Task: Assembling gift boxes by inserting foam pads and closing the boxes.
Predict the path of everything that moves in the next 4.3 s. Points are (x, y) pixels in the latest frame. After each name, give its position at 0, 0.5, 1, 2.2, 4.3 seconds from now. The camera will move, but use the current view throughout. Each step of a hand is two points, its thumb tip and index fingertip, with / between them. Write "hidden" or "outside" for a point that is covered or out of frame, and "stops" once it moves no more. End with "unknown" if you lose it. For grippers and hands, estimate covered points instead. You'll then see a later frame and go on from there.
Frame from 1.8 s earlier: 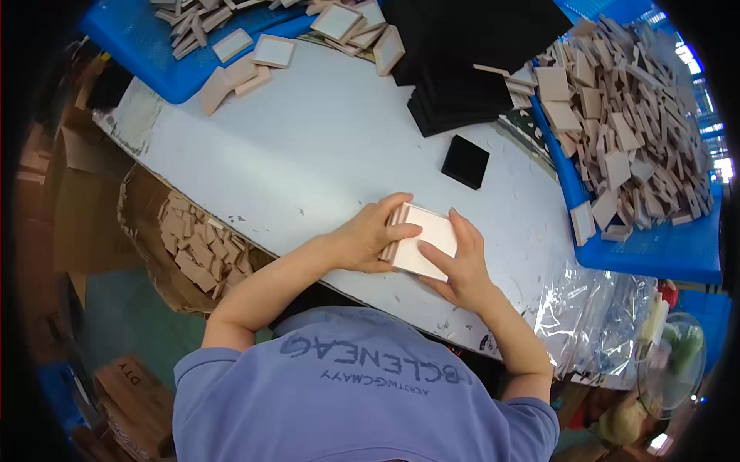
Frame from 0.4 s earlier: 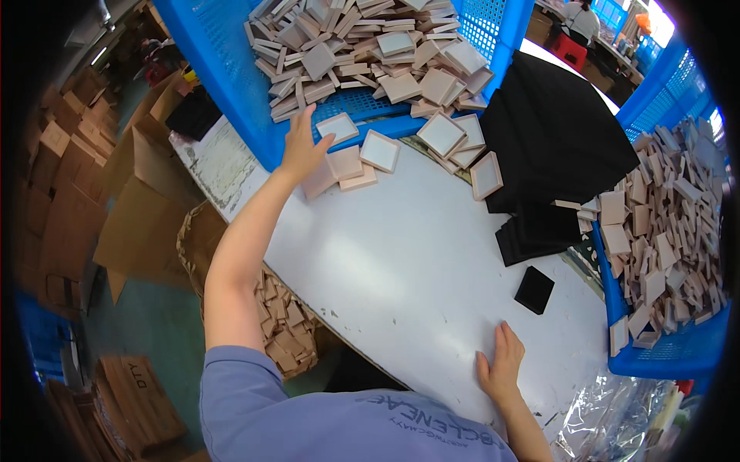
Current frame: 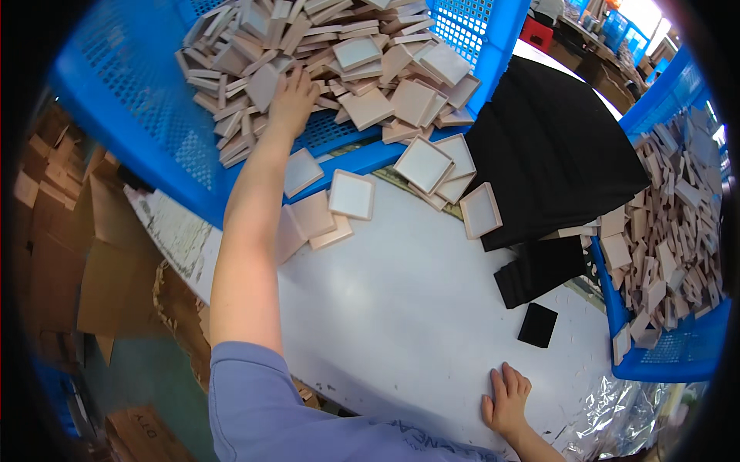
left hand: (300, 108)/(313, 84) (299, 78)/(309, 61) (289, 101)/(299, 92) (274, 71)/(254, 61) (440, 407)/(457, 386)
right hand: (486, 399)/(495, 374) (485, 405)/(495, 381) (486, 401)/(494, 376) (489, 406)/(499, 380) (529, 325)/(530, 322)

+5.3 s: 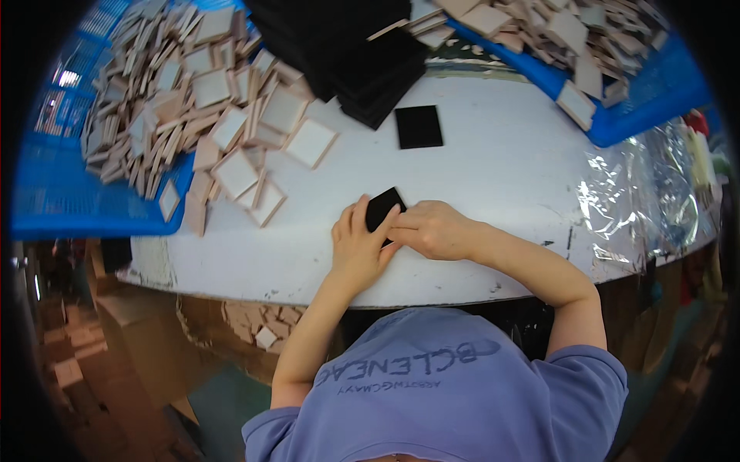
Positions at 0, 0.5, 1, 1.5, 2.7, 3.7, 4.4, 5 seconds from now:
pink box base with white interior: (383, 216) (381, 268) (377, 269) (390, 241) hidden hidden hidden hidden
pink box base with white interior: (266, 202) (266, 202) (266, 202) (266, 202) (266, 202) (393, 244) stops
black foam pad: (385, 213) (380, 269) (375, 270) (389, 240) hidden hidden hidden hidden
black foam pad: (419, 127) (419, 127) (419, 127) (419, 127) (419, 127) (402, 131) (395, 120) (395, 179)
pink box lid: hidden hidden hidden (491, 98) (395, 237) hidden hidden hidden
left hand: (395, 245)/(393, 207) (387, 291)/(369, 256) (387, 292)/(362, 264) (398, 266)/(375, 230) (404, 269)/(377, 220) (405, 264)/(390, 266) (410, 264)/(389, 262) (410, 263)/(388, 251)
right hand: (411, 240)/(401, 233) (575, 26)/(592, 32) (518, 18)/(524, 2) (485, 141)/(488, 87) (420, 262)/(384, 234) (416, 137)/(414, 139) (413, 132)/(411, 125) (412, 153)/(406, 150)

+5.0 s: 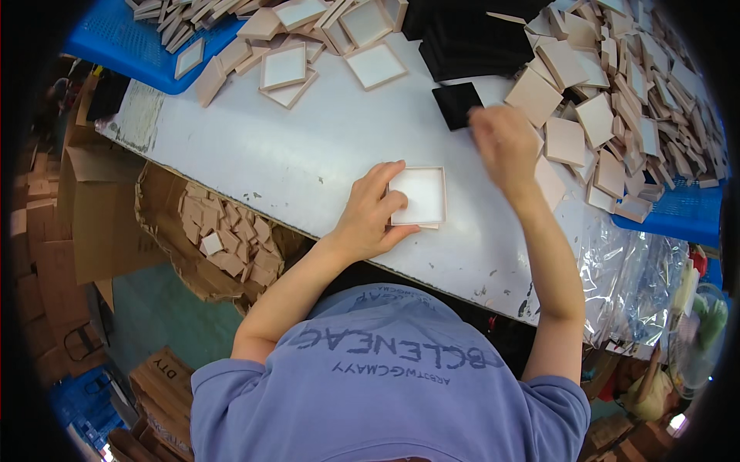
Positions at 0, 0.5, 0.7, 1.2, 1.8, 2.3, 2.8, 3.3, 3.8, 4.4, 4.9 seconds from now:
pink box base with white interior: (376, 66) (376, 66) (376, 66) (376, 66) (376, 66) (376, 66) (376, 66) (429, 188) (426, 203) (420, 203) hidden
black foam pad: (444, 142) (417, 193) (420, 193) (418, 195) hidden hidden hidden hidden hidden hidden hidden
black foam pad: (458, 105) (458, 105) (458, 105) (458, 105) (458, 105) (458, 105) (458, 105) (459, 96) (429, 199) (421, 204) hidden
pink box lid: (521, 137) (521, 137) (520, 134) (481, 152) (417, 191) (418, 195) stops
pink box lid: hidden hidden hidden hidden (505, 149) (505, 149) (505, 149) (505, 149) (505, 149) (452, 174) (416, 198)
left hand: (414, 229)/(401, 206) (413, 229)/(396, 163) (412, 228)/(415, 186) (410, 229)/(416, 187) (412, 226)/(399, 161) unknown
right hand: (475, 129)/(473, 123) (450, 189)/(455, 174) (495, 163)/(502, 154) (486, 179)/(508, 142) (412, 235)/(411, 174) (415, 237)/(413, 185) (451, 168)/(458, 130) (477, 116)/(473, 107) (443, 237)/(434, 224) (466, 207)/(466, 154) (422, 236)/(416, 184)

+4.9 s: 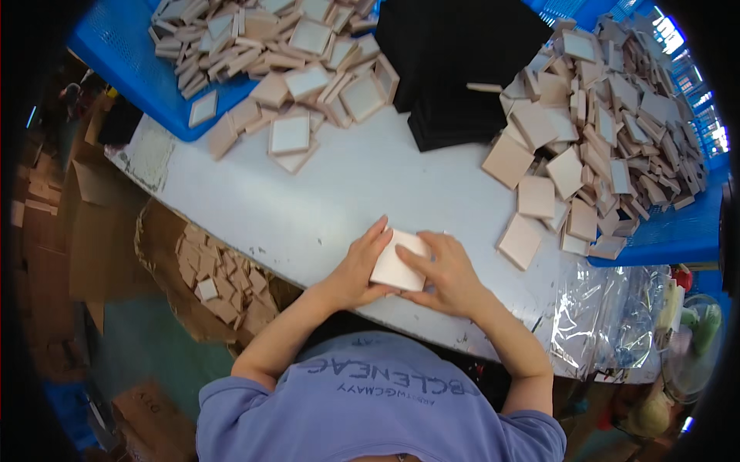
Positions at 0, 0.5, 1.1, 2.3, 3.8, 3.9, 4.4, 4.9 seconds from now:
pink box base with white interior: (289, 134) (289, 134) (289, 134) (296, 129) (413, 266) stops
black foam pad: hidden hidden hidden (448, 114) (415, 265) stops
pink box lid: (401, 261) (410, 274) (405, 278) (407, 270) stops
pink box lid: (508, 161) (508, 161) (508, 161) (508, 161) (504, 169) (500, 170) (462, 203) (460, 193)
left hand: (393, 290)/(389, 231) (391, 300)/(393, 250) (394, 308)/(391, 250) (291, 159)/(290, 151) (407, 297)/(415, 265) (405, 296)/(414, 264) (406, 295)/(396, 240) (405, 297)/(408, 256)
right hand: (407, 293)/(401, 249) (413, 298)/(402, 259) (409, 301)/(395, 261) (463, 114)/(462, 113) (516, 164)/(497, 142) (507, 174)/(497, 143) (463, 227)/(478, 188) (468, 226)/(459, 177)

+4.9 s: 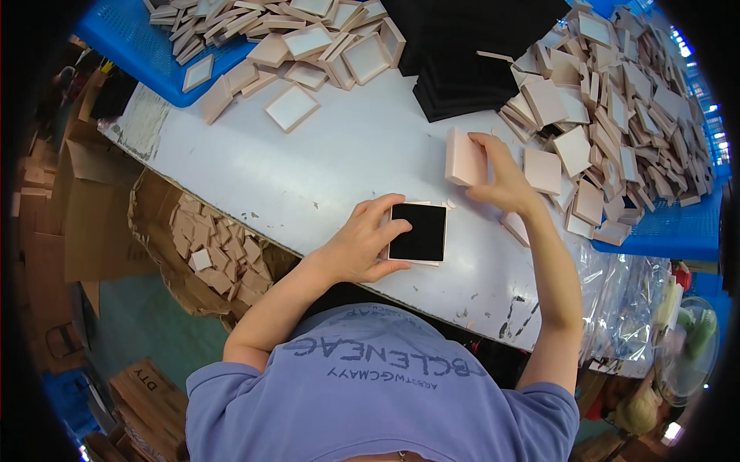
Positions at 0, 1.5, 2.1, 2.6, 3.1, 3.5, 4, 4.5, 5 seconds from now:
pink box base with white interior: (291, 107) (416, 205) (420, 227) (415, 228) hidden hidden hidden hidden hidden
pink box base with white interior: (365, 59) (365, 59) (365, 59) (365, 59) (365, 59) (365, 59) (370, 58) (420, 168) (423, 223)
black foam pad: hidden (507, 69) (426, 224) (418, 228) hidden hidden hidden hidden hidden
black foam pad: hidden hidden hidden hidden hidden hidden (474, 81) (498, 75) (475, 86)
pink box lid: (516, 226) (516, 226) (516, 226) (525, 220) (411, 220) (411, 224) (413, 229) (413, 229) hidden
left hand: (404, 266)/(409, 221) (384, 229)/(375, 220) (413, 265)/(405, 196) (407, 264)/(409, 226) (404, 262)/(392, 188) (399, 257)/(409, 196) (368, 94)/(366, 79) (388, 204)/(381, 197) (450, 137)/(464, 89)
right hand: (473, 194)/(465, 142) (524, 84)/(523, 78) (436, 260)/(425, 252) (534, 217)/(523, 186) (428, 254)/(413, 190) (414, 267)/(413, 202) (492, 97)/(493, 80) (508, 84)/(507, 84) (482, 97)/(483, 93)

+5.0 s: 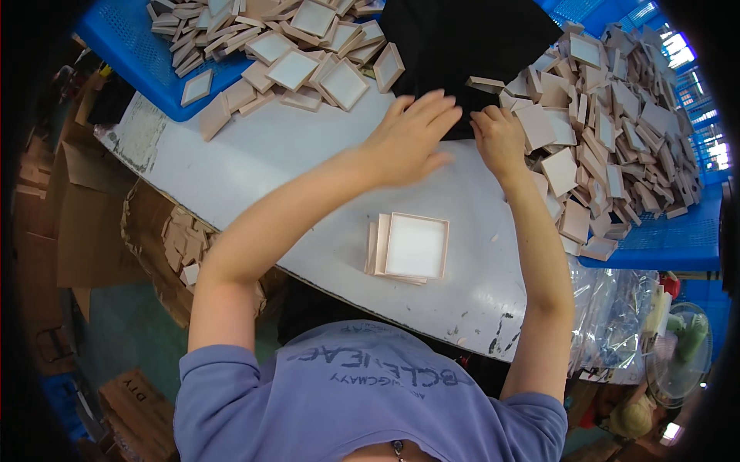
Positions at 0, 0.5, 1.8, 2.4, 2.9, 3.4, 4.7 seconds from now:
black foam pad: (467, 111) (461, 180) (409, 244) (411, 244) hidden hidden hidden
pink box lid: (536, 189) (536, 189) (498, 192) (467, 188) (406, 256) (403, 255) (370, 246)
left hand: (442, 162)/(457, 116) (425, 163)/(433, 104) (397, 279)/(422, 259) (398, 278)/(404, 220) (395, 267)/(413, 218) (401, 289)/(414, 225) (365, 282)/(354, 241)
right hand: (473, 121)/(474, 118) (472, 210)/(467, 194) (506, 206)/(519, 177) (451, 222)/(467, 169) (408, 292)/(396, 252) (410, 287)/(394, 251) (407, 255)/(412, 188)

